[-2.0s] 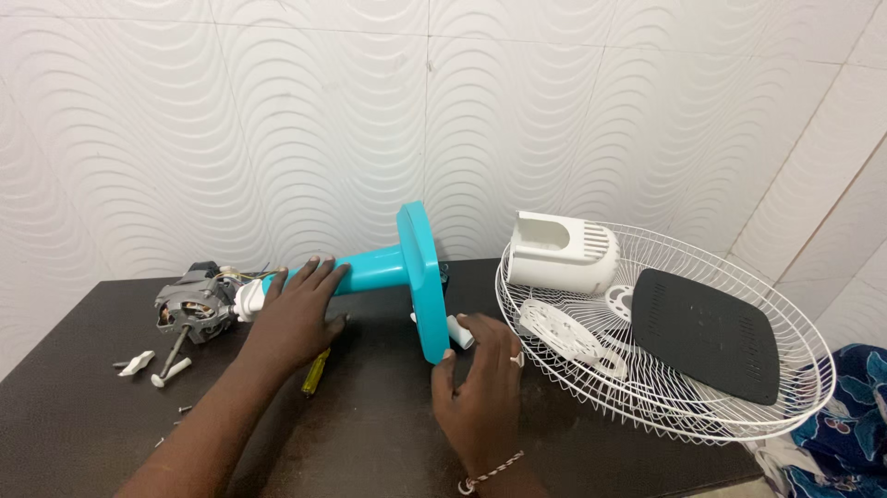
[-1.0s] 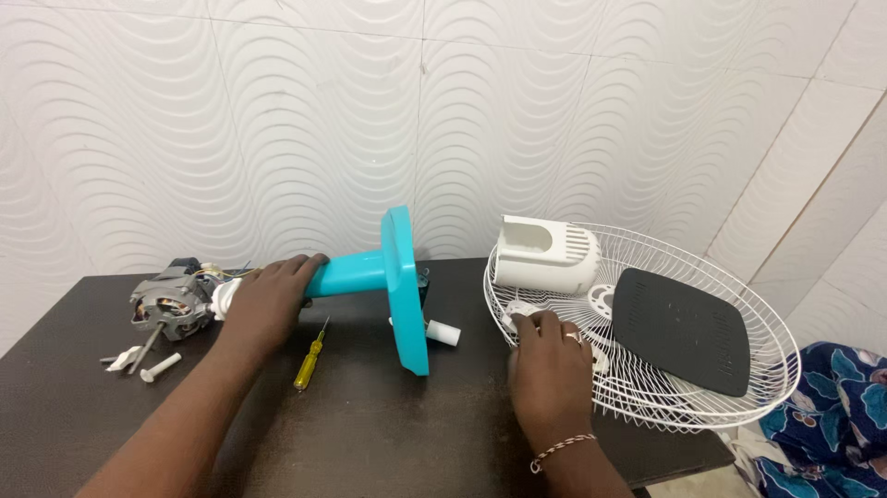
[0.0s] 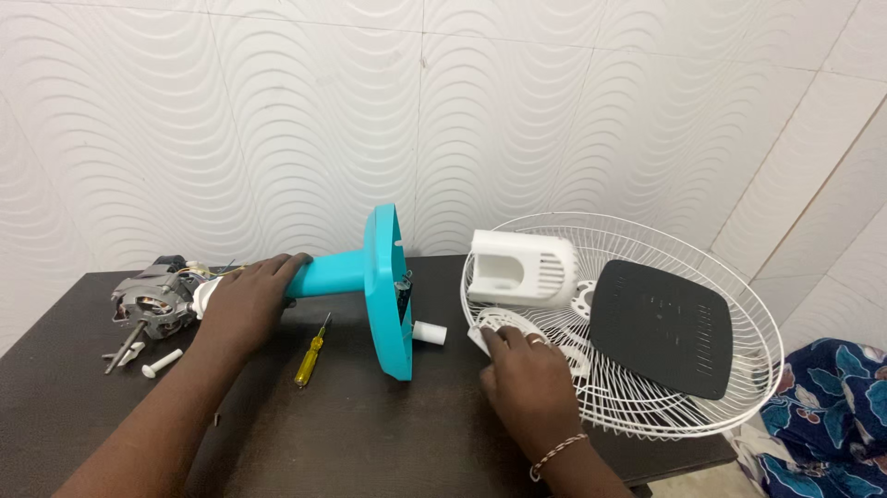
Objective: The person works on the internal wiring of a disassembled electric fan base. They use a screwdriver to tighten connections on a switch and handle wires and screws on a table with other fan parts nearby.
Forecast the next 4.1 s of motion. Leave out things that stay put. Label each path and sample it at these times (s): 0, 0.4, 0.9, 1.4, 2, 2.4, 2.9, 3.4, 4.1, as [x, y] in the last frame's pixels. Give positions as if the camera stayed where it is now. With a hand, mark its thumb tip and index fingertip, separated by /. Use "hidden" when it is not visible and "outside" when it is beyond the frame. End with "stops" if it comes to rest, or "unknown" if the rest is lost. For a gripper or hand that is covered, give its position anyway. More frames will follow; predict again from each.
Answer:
teal fan base with stand and motor: [370, 281] [363, 288] [358, 295] [356, 296] [367, 293] [350, 297] [343, 299] [340, 302] [335, 302]
black fan speed switch: [403, 296] [403, 296] [403, 296] [403, 296] [415, 326] [384, 337] [373, 341] [366, 350] [355, 348]
left hand: [289, 300]/[303, 254] [285, 297]/[300, 258] [289, 311]/[304, 264] [294, 316]/[307, 256] [395, 332]/[353, 279] [358, 350]/[320, 295] [337, 355]/[307, 305] [344, 358]/[306, 308] [331, 368]/[297, 309]
right hand: [492, 365]/[490, 331] [492, 367]/[485, 326] [495, 360]/[513, 327] [464, 348]/[462, 344] [406, 332]/[403, 302] [381, 336]/[372, 311] [363, 338]/[355, 305] [359, 348]/[348, 319] [355, 342]/[343, 324]

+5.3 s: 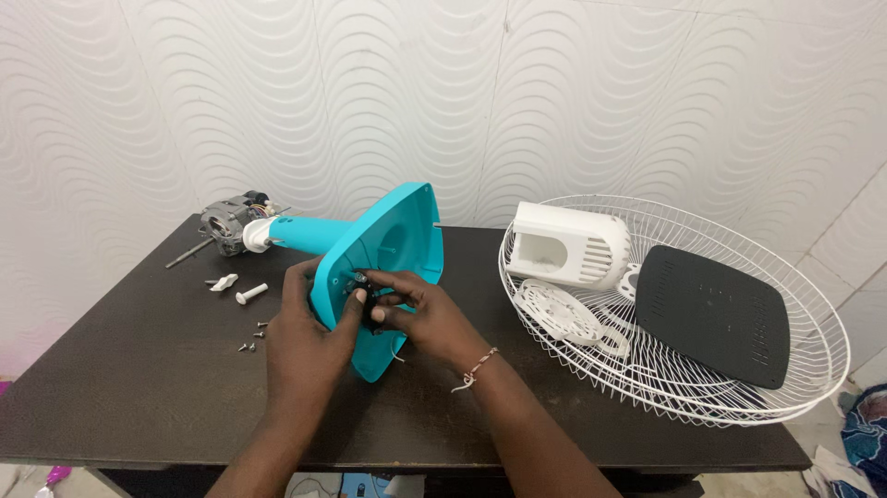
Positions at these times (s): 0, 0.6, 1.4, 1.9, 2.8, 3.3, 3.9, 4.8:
small metal screw: hidden hidden hidden hidden hidden [314, 314] [390, 321] [426, 295]
left hand: [360, 297]/[327, 274] [362, 295]/[327, 276] [370, 300]/[332, 256] [329, 312]/[298, 248] [239, 353]/[230, 349] [314, 329]/[306, 315] [388, 335]/[370, 324] [379, 298]/[312, 238]
right hand: [372, 318]/[360, 272] [387, 335]/[382, 287] [392, 340]/[385, 297] [413, 320]/[407, 290] [420, 312]/[414, 293] [411, 321]/[409, 305] [391, 332]/[403, 311] [422, 305]/[432, 298]

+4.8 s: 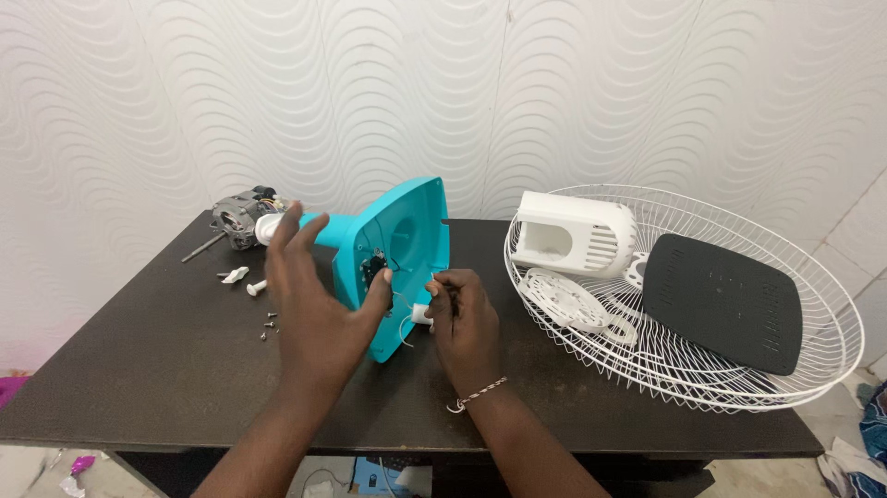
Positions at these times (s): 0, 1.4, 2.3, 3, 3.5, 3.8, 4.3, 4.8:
black fan speed switch: [376, 275] [375, 296] [372, 298] [375, 295] [374, 294] [376, 293] [380, 287] [381, 288]
small metal screw: [432, 279] [370, 263] [369, 268] [369, 264] [373, 262] hidden hidden hidden
left hand: [385, 280]/[319, 221] [372, 274]/[332, 238] [373, 275]/[335, 249] [371, 269]/[340, 237] [367, 265]/[338, 244] [370, 269]/[334, 244] [383, 262]/[352, 227] [315, 285]/[300, 248]
right hand: [428, 288]/[438, 282] [378, 260]/[378, 268] [364, 265]/[377, 262] [375, 261]/[379, 261] [374, 263]/[374, 261] [423, 279]/[423, 269] [454, 303]/[456, 295] [446, 314]/[448, 308]

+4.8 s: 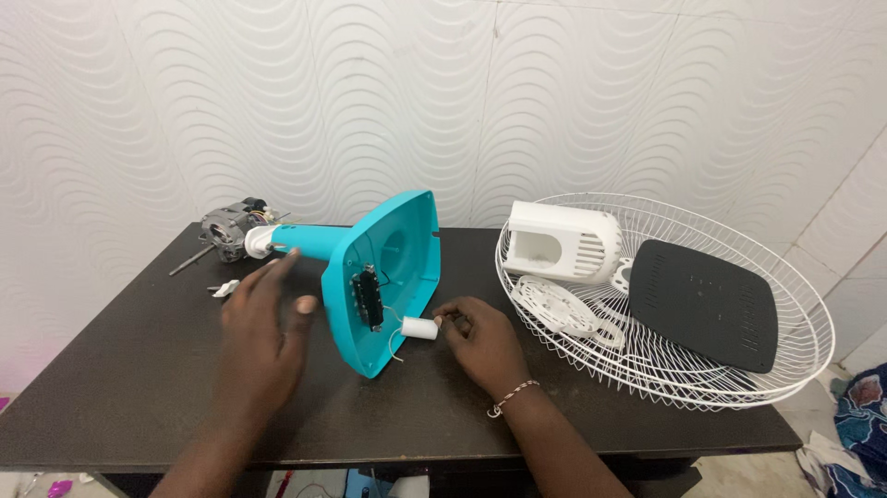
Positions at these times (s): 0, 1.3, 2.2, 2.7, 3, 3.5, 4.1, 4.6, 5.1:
left hand: [308, 297]/[292, 260] [249, 331]/[230, 322] [250, 339]/[224, 330] [252, 337]/[220, 326] [253, 339]/[227, 330] [258, 345]/[237, 332] [330, 319]/[323, 279] [398, 294]/[409, 292] [379, 322]/[386, 304]
right hand: [438, 322]/[440, 315] [538, 341]/[555, 317] [624, 407]/[635, 331] [669, 385]/[685, 359] [624, 387]/[642, 364] [556, 369]/[588, 333] [477, 314]/[491, 315] [449, 290]/[452, 258] [457, 291]/[455, 261]

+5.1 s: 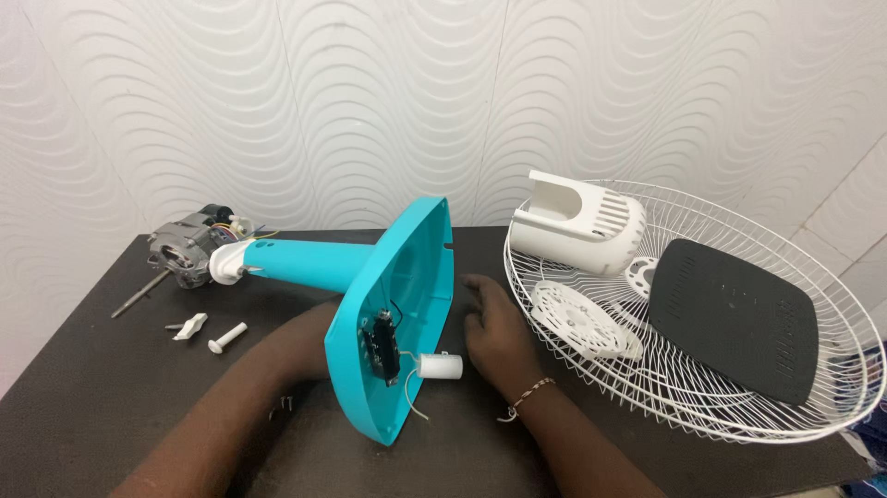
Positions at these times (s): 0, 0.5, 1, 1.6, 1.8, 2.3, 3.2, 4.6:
yellow screwdriver: hidden hidden [317, 376] [216, 336] [279, 332] [466, 361] [476, 355] [452, 336]
left hand: [382, 363]/[389, 336] [344, 352]/[354, 331] [297, 381]/[297, 338] [194, 340]/[178, 322] [240, 338]/[227, 316] [428, 358]/[416, 336] [388, 336]/[375, 253] [389, 341]/[376, 259]
right hand: [474, 318]/[468, 280] [472, 322]/[474, 289] [481, 329]/[482, 295] [522, 394]/[496, 360] [501, 439]/[502, 374] [482, 416]/[464, 344] [476, 374]/[474, 341] [456, 347]/[469, 339]

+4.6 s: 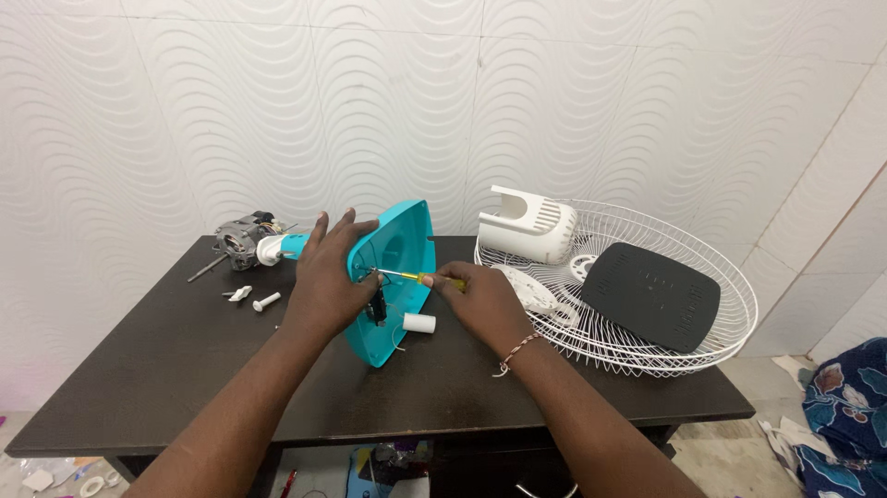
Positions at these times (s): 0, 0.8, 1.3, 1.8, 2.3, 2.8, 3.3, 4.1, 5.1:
right hand: [425, 283]/[438, 285] [419, 272]/[441, 265] [420, 269]/[436, 275] [425, 268]/[441, 268] [432, 261]/[442, 264] [427, 259]/[445, 259] [435, 260]/[442, 249] [432, 258]/[440, 267] [421, 263]/[431, 280]

